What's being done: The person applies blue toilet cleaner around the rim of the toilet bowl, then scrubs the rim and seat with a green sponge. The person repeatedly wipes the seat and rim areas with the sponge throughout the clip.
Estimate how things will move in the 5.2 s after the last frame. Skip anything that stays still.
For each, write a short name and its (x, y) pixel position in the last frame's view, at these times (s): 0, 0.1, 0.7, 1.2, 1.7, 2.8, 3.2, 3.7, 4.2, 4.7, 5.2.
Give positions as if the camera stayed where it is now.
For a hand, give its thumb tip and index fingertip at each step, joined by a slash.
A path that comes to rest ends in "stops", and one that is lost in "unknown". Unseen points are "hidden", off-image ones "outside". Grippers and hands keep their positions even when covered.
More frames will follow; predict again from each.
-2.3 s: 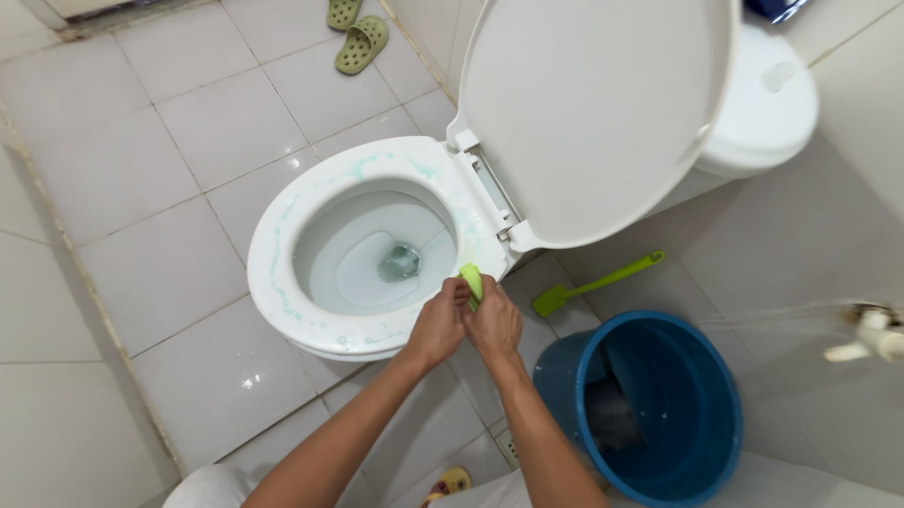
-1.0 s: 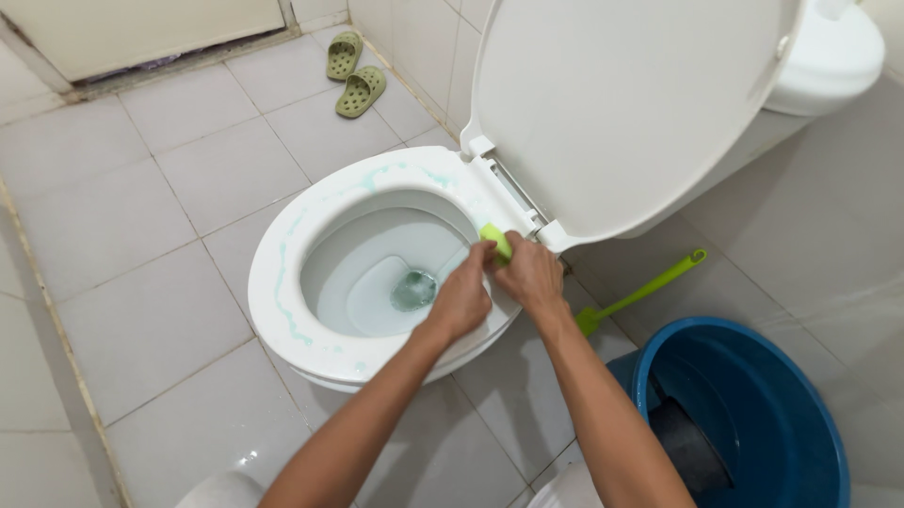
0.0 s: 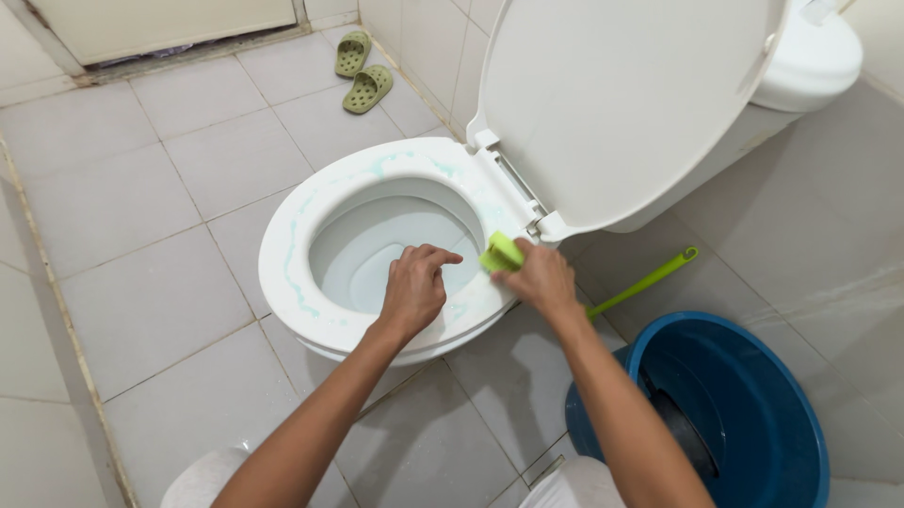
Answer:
small lime-green scrub brush: (501, 254) (510, 237) (486, 252) (493, 272) (497, 266) (512, 229) (500, 256) (474, 292) (493, 206) (484, 196) (482, 250)
left hand: (433, 273)/(457, 262) (432, 274)/(456, 263) (436, 275)/(462, 252) (451, 275)/(475, 261) (435, 275)/(462, 262) (449, 279)/(473, 269) (434, 285)/(460, 269) (442, 292)/(470, 277) (464, 257)/(492, 226) (437, 277)/(468, 253) (432, 283)/(459, 254)
right hand: (493, 277)/(512, 253) (502, 261)/(520, 238) (479, 275)/(498, 253) (484, 294)/(503, 268) (485, 287)/(507, 267) (499, 245)/(525, 225) (488, 277)/(512, 258) (457, 309)/(480, 285) (487, 221)/(509, 211) (475, 217)/(497, 196) (477, 275)/(492, 251)

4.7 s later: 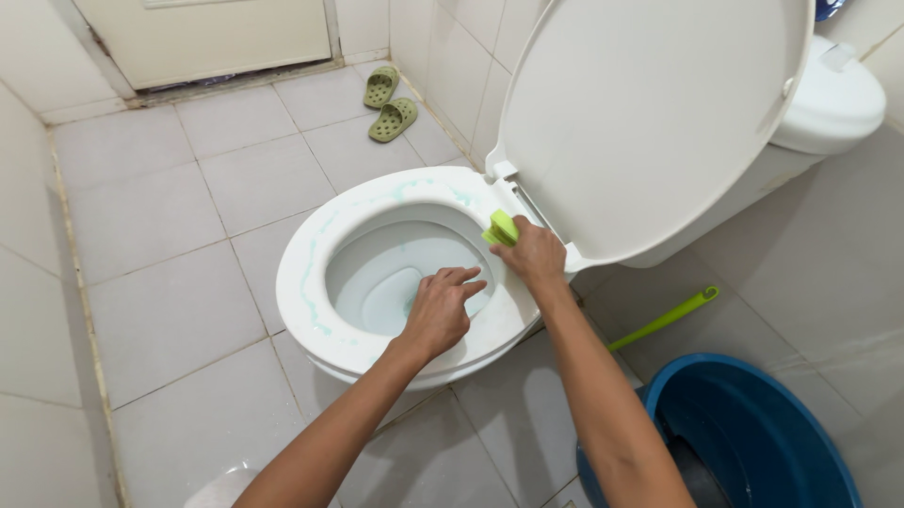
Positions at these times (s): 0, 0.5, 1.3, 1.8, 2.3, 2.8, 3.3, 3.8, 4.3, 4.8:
small lime-green scrub brush: (500, 230) (496, 284) (476, 218) (492, 245) (468, 315) (524, 258) (509, 312) (492, 335) (545, 277) (486, 340)
left hand: (450, 309)/(482, 285) (446, 314)/(474, 287) (439, 299)/(468, 285) (436, 306)/(464, 286) (428, 308)/(452, 293) (444, 311)/(476, 297) (434, 318)/(462, 303) (430, 334)/(464, 311) (419, 334)/(450, 324) (427, 329)/(454, 324)
right hand: (490, 250)/(513, 231) (490, 308)/(507, 285) (474, 237)/(484, 207) (490, 267)/(503, 238) (460, 342)/(482, 314) (509, 275)/(537, 255) (491, 329)/(520, 305) (474, 351)/(497, 322) (526, 296)/(554, 278) (471, 360)/(497, 330)

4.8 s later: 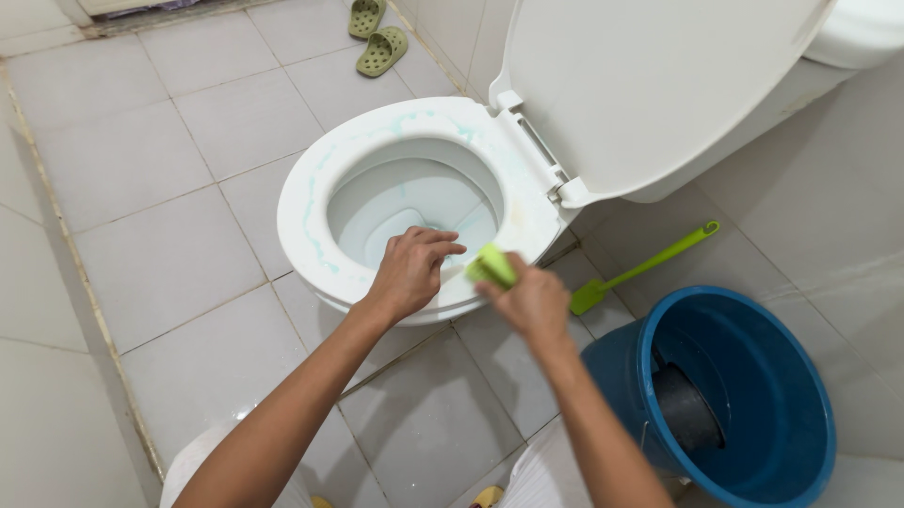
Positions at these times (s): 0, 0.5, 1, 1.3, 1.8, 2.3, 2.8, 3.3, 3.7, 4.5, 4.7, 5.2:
small lime-green scrub brush: (492, 268) (529, 220) (518, 206) (488, 242) (396, 278) (495, 262) (471, 262) (362, 272) (343, 266) (484, 249) (454, 268) (334, 261)
left hand: (433, 258)/(460, 252) (425, 256)/(454, 249) (411, 256)/(442, 239) (428, 265)/(460, 231) (380, 276)/(400, 253) (487, 264)/(480, 251) (465, 263)/(459, 250) (354, 273)/(351, 260) (337, 264)/(333, 250) (477, 246)/(477, 233) (447, 268)/(446, 255) (328, 260)/(326, 248)
right hand: (477, 287)/(502, 259) (513, 240)/(540, 217) (503, 225)/(531, 203) (472, 262)/(499, 236) (380, 303)/(402, 263) (478, 291)/(491, 255) (456, 293)/(471, 252) (349, 304)/(366, 260) (330, 295)/(350, 256) (466, 273)/(483, 234) (440, 296)/(457, 258) (319, 290)/(342, 253)

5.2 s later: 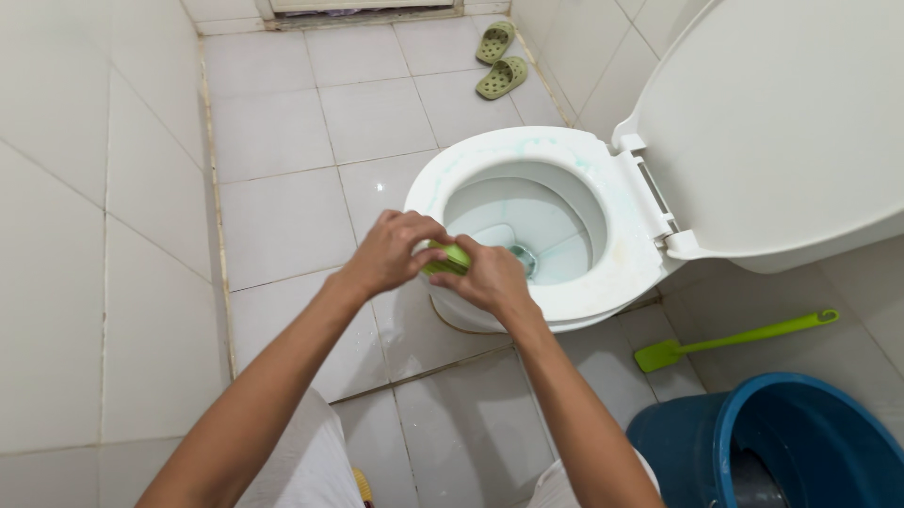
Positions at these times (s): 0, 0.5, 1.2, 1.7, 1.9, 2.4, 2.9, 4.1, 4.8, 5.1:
small lime-green scrub brush: (446, 258) (507, 295) (565, 297) (435, 248) (418, 220) (442, 261) (420, 191) (452, 264) (430, 192) (453, 234)
left hand: (444, 256)/(444, 244) (492, 295)/(503, 277) (462, 267)/(482, 263) (405, 241)/(421, 228) (392, 236)/(403, 200) (425, 267)/(429, 248) (397, 197)/(418, 183) (423, 275)/(441, 262) (420, 202)/(423, 192) (439, 245)/(447, 235)
right hand: (427, 281)/(452, 252) (489, 319)/(510, 283) (544, 316)/(573, 287) (419, 272)/(444, 246) (403, 246)/(427, 219) (428, 285)/(447, 257) (405, 212)/(423, 188) (432, 293)/(445, 257) (411, 217)/(428, 195) (438, 261)/(444, 234)

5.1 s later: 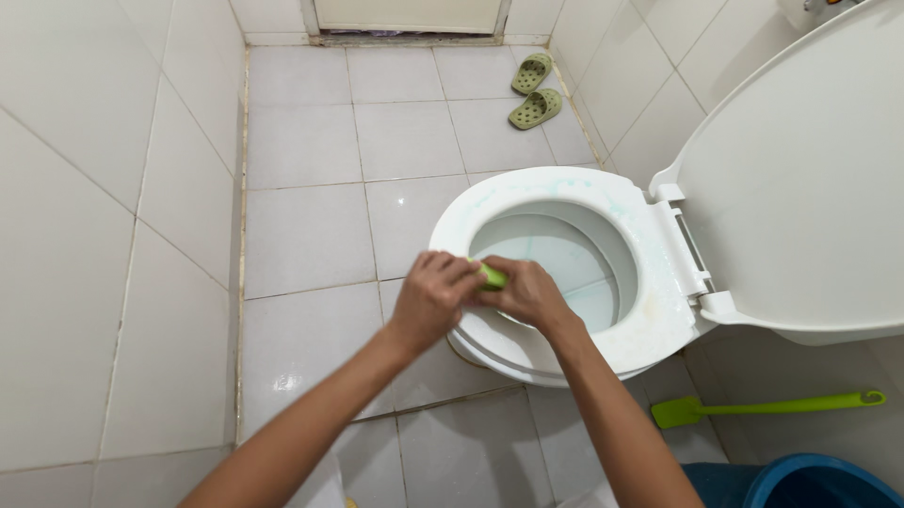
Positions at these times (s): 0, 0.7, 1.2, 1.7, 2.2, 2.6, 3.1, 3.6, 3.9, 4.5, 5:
small lime-green scrub brush: (487, 277) (473, 206) (473, 292) (466, 218) (473, 216) (465, 253) (489, 179) (475, 224) (478, 214) (498, 178) (475, 213)
left hand: (472, 287)/(482, 279) (453, 215)/(464, 205) (448, 304)/(465, 291) (444, 226)/(460, 215) (450, 222)/(464, 213) (434, 266)/(457, 252) (458, 193)/(484, 179) (439, 238)/(469, 221) (446, 228)/(477, 211) (464, 187)/(491, 177) (440, 216)/(471, 206)
right hand: (469, 303)/(477, 274) (452, 228)/(467, 203) (457, 317)/(468, 280) (445, 239)/(462, 217) (449, 233)/(465, 213) (445, 272)/(460, 251) (471, 197)/(491, 184) (457, 241)/(473, 225) (461, 232)/(476, 217) (476, 192)/(498, 182) (455, 227)/(475, 214)

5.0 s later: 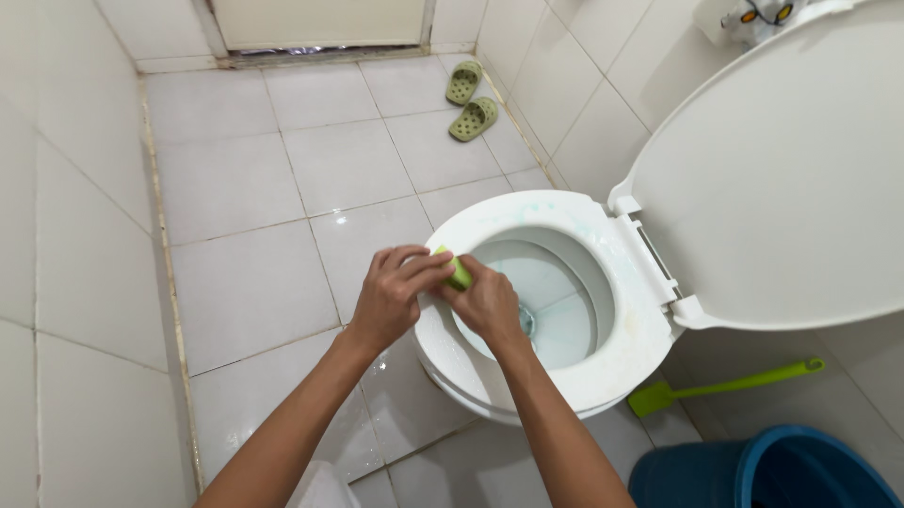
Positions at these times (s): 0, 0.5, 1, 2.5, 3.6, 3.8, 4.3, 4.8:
small lime-green scrub brush: (453, 270) (483, 221) (454, 241) (460, 262) (477, 228) (486, 217) (523, 201) (493, 208)
left hand: (417, 280)/(450, 267) (445, 234)/(480, 224) (421, 257)/(453, 236) (433, 281)/(460, 267) (449, 254)/(470, 223) (465, 265)/(487, 219) (474, 273)/(498, 244) (497, 257)/(519, 206)
right hand: (434, 286)/(450, 267) (462, 236)/(482, 225) (437, 256)/(452, 237) (444, 283)/(456, 257) (462, 244)/(480, 226) (479, 228)/(495, 218) (510, 213)/(531, 206) (500, 219)/(505, 220)

